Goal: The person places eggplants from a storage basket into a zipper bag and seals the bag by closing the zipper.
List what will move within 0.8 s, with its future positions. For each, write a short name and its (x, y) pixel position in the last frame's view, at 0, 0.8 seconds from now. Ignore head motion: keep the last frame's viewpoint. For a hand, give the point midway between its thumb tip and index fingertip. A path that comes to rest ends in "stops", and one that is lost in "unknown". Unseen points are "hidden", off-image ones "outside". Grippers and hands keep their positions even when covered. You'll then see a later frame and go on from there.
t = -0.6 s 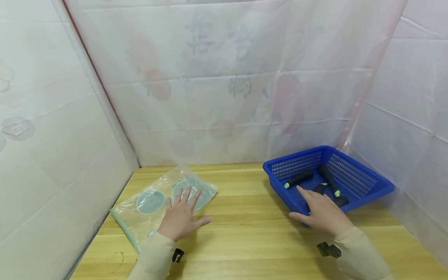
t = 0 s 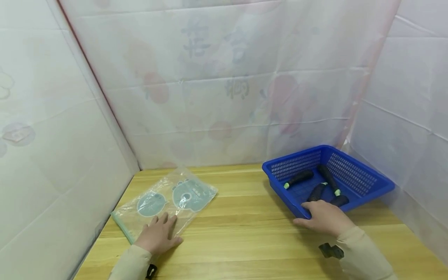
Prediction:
blue plastic basket: (327, 182) (317, 192)
right hand: (305, 217) (286, 225)

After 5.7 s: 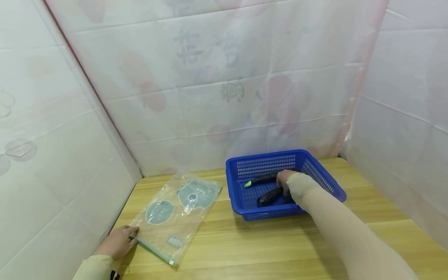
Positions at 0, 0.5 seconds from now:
left hand: (143, 237) (148, 245)

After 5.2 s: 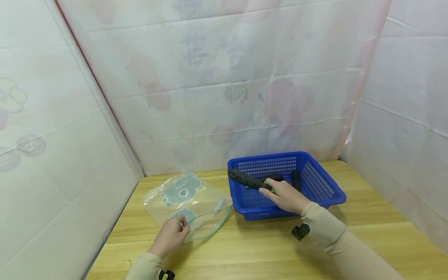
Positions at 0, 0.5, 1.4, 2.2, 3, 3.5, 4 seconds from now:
dark purple eggplant: (249, 180) (248, 182) (239, 187) (219, 205) (202, 218) (194, 218) (191, 216)
left hand: (192, 230) (192, 214) (191, 207) stops
right hand: (269, 193) (269, 194) (260, 194) (240, 211) (225, 226) (216, 224) (210, 222)

